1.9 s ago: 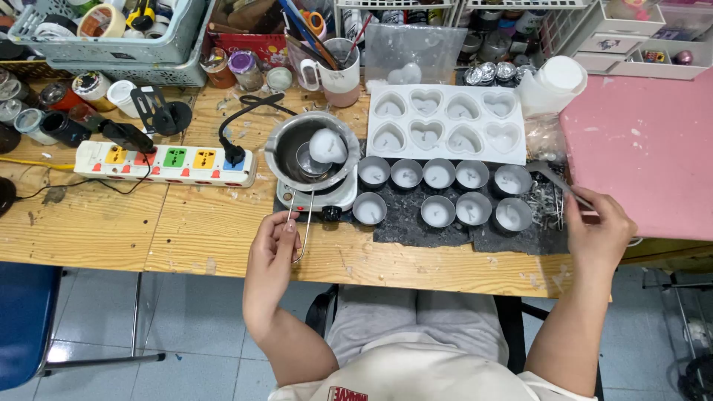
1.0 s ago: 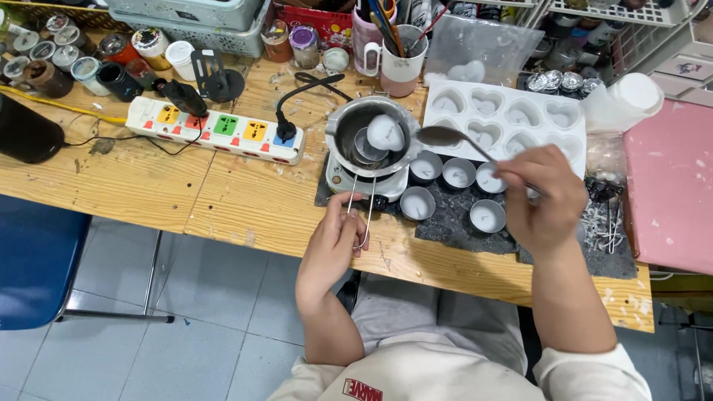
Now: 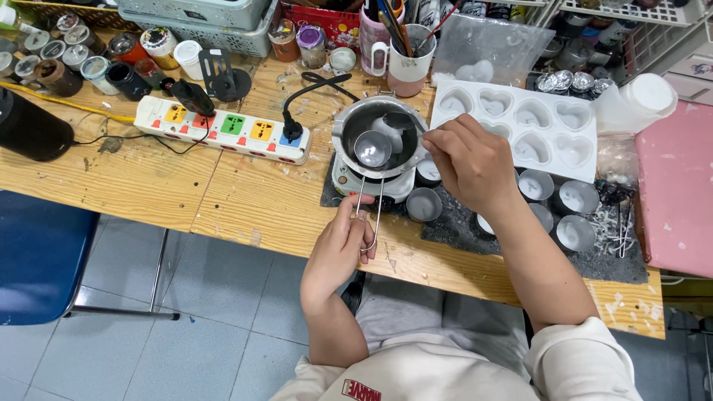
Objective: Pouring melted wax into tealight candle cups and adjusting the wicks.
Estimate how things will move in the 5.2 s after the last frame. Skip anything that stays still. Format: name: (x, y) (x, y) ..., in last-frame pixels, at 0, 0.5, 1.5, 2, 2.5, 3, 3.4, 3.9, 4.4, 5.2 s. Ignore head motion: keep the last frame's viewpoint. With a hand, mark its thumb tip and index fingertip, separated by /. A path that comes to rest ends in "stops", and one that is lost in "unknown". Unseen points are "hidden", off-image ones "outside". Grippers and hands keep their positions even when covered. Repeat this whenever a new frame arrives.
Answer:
metal spoon: (414, 130) (408, 135) (417, 133) (415, 132) (405, 141) (397, 147) (401, 146) (400, 143) (411, 135) (419, 133)
white wax chunk: (387, 131) (383, 139) (391, 142) (388, 139) (387, 134) (366, 137) (388, 150) (387, 149) (385, 136) (393, 140)
right hand: (426, 139)/(432, 139) (415, 141)/(422, 141) (422, 143)/(428, 141) (418, 142)/(424, 140) (406, 145)/(414, 143) (401, 154)/(406, 149) (407, 153)/(410, 145) (406, 150)/(411, 145) (416, 140)/(420, 137) (428, 134)/(436, 131)

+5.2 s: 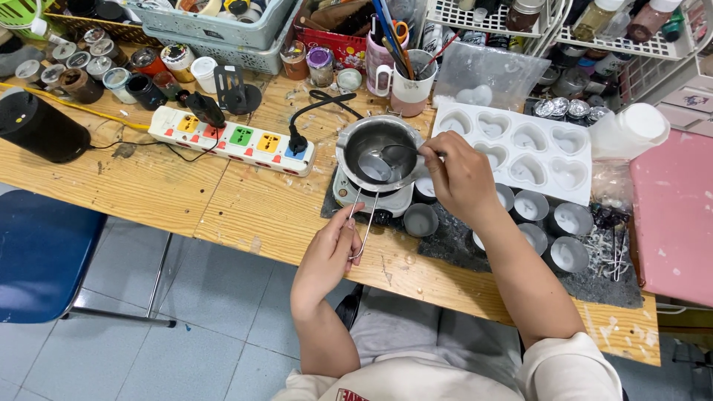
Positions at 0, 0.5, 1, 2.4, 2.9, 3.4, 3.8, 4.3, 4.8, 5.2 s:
metal spoon: (414, 149) (433, 142) (436, 141) (407, 155) (411, 150) (400, 154) (400, 154) (410, 148) (407, 153) (417, 147)
left hand: (352, 224)/(365, 206) (353, 224)/(366, 206) (353, 225)/(366, 207) (353, 224)/(366, 206) (352, 223)/(365, 204) (351, 229)/(370, 214) (348, 217)/(368, 223) stops
right hand: (422, 150)/(430, 148) (454, 130)/(451, 136) (459, 132)/(456, 136) (411, 157)/(416, 155) (415, 150)/(419, 149) (406, 163)/(406, 157) (406, 162)/(406, 157) (414, 146)/(421, 149) (411, 156)/(418, 157) (427, 137)/(429, 143)

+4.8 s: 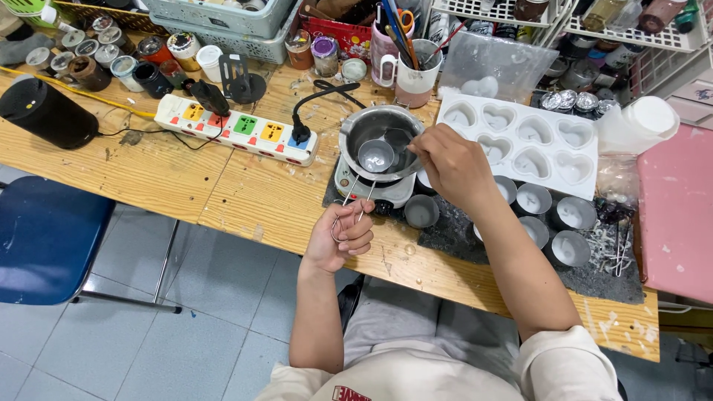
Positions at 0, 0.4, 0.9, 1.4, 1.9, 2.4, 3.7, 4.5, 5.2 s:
metal spoon: (410, 144) (421, 138) (426, 132) (423, 138) (424, 130) (412, 135) (416, 136) (396, 147) (390, 163)
small round tealight cup: (375, 155) (371, 151) (373, 154) (374, 155) (378, 158) (380, 157) (379, 158) (377, 142) (389, 138)
right hand: (414, 147)/(421, 148) (431, 128)/(433, 134) (438, 125)/(440, 129) (438, 125)/(438, 132) (442, 123)/(440, 130) (417, 139)/(422, 137) (423, 138)/(424, 136) (401, 155)/(405, 151) (395, 174)/(398, 166)

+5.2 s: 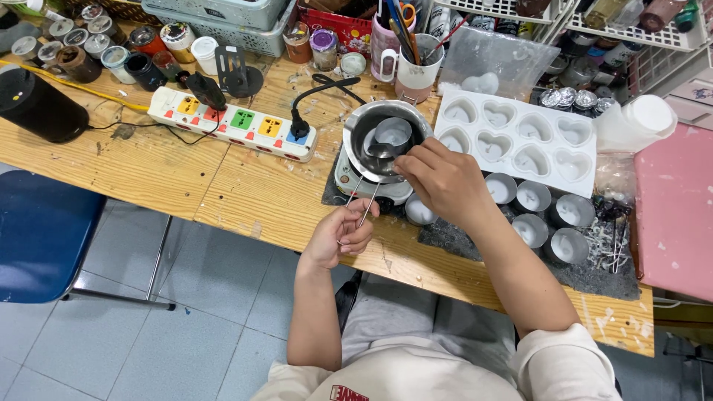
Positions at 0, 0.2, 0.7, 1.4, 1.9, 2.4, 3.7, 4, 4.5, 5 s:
metal spoon: (393, 159) (392, 161) (397, 161) (395, 155) (392, 170) (394, 167) (413, 153) (409, 164) (418, 153) (446, 141)
small round tealight cup: (393, 134) (394, 132) (397, 135) (398, 146) (399, 134) (401, 138) (395, 146) stops
right hand: (399, 171)/(402, 162) (401, 176)/(398, 167) (403, 179)/(404, 168) (407, 163)/(404, 156) (398, 177)/(400, 168) (399, 174)/(403, 170) (433, 140)/(425, 148) (423, 159)/(418, 166) (452, 140)/(439, 149) (488, 120)/(474, 130)

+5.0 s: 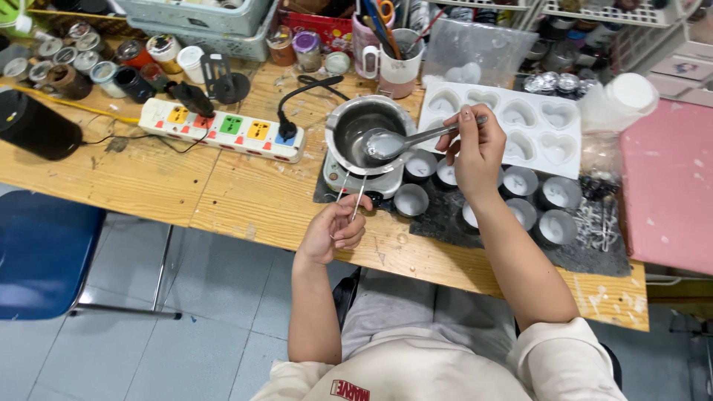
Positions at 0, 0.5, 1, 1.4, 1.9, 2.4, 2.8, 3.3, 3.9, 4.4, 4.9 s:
metal spoon: (427, 135) (551, 163) (659, 217) (641, 209) (418, 142) (383, 154) (388, 144) (388, 137) (389, 141) (389, 140) (402, 139)
small round tealight cup: (378, 146) (378, 141) (384, 140) (382, 143) (376, 147) (357, 145) (367, 136) (361, 144) (369, 141) (369, 140) (363, 151)
left hand: (348, 207)/(366, 209) (345, 204)/(366, 207) (344, 201)/(367, 203) (341, 200)/(371, 207) (345, 203)/(369, 217) (347, 204)/(372, 220) stops
right hand: (465, 111)/(453, 123) (618, 163)/(598, 167) (683, 228)/(668, 232) (700, 220)/(676, 222) (442, 158)/(438, 152) (387, 160)/(384, 150) (394, 150)/(394, 142) (397, 145)/(395, 140) (393, 154)/(393, 144) (395, 145)/(396, 143) (414, 121)/(409, 133)

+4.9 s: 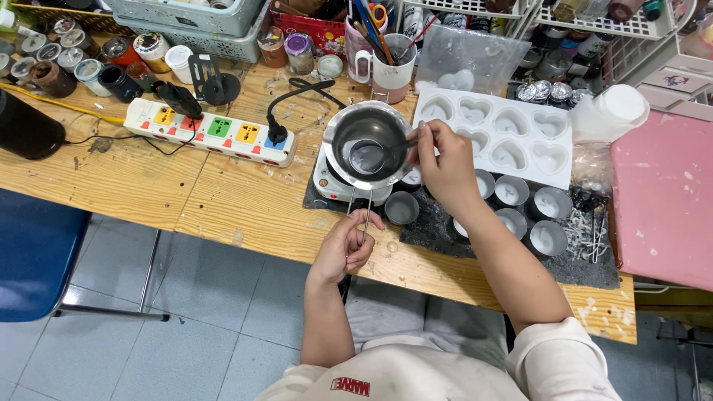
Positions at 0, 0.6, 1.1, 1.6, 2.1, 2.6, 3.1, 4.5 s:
metal spoon: (405, 145) (419, 128) (408, 133) (419, 130) (471, 111) (564, 198) (539, 208) (539, 208)
left hand: (354, 210)/(379, 228) (354, 210)/(381, 229) (354, 210)/(379, 228) (353, 209)/(380, 228) (356, 207)/(381, 222) (346, 209)/(382, 209) stops
right hand: (419, 128)/(414, 139) (461, 102)/(444, 116) (422, 145)/(422, 142) (429, 133)/(425, 133) (511, 114)/(496, 117) (568, 221)/(570, 206) (597, 233)/(602, 231) (605, 217)/(613, 218)

